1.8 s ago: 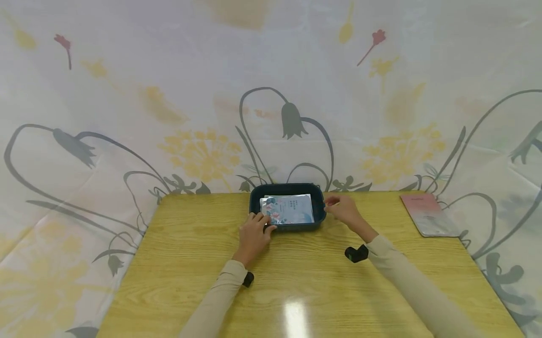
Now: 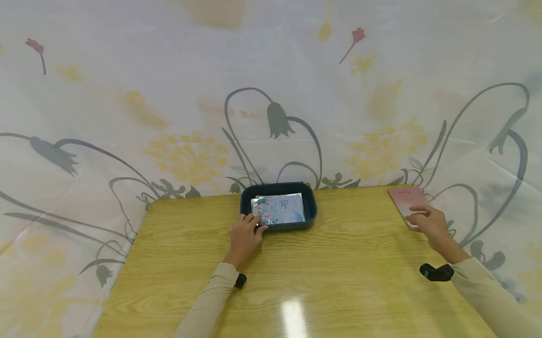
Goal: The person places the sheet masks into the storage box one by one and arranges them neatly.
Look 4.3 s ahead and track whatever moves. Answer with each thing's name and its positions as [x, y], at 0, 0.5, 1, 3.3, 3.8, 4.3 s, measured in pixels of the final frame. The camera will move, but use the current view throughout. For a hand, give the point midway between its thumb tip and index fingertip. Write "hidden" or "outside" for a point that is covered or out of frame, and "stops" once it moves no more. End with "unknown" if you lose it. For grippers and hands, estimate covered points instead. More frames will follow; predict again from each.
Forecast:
pink and silver sheet mask packet: [414, 206] [414, 206] [414, 206] hidden [398, 211] [399, 210]
right hand: [407, 210] [420, 217] [428, 222] unknown

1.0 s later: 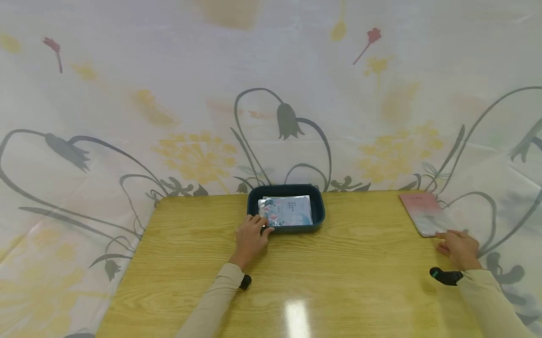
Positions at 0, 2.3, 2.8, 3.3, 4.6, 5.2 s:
pink and silver sheet mask packet: [428, 214] hidden [410, 217] [411, 216] [362, 198] [337, 197]

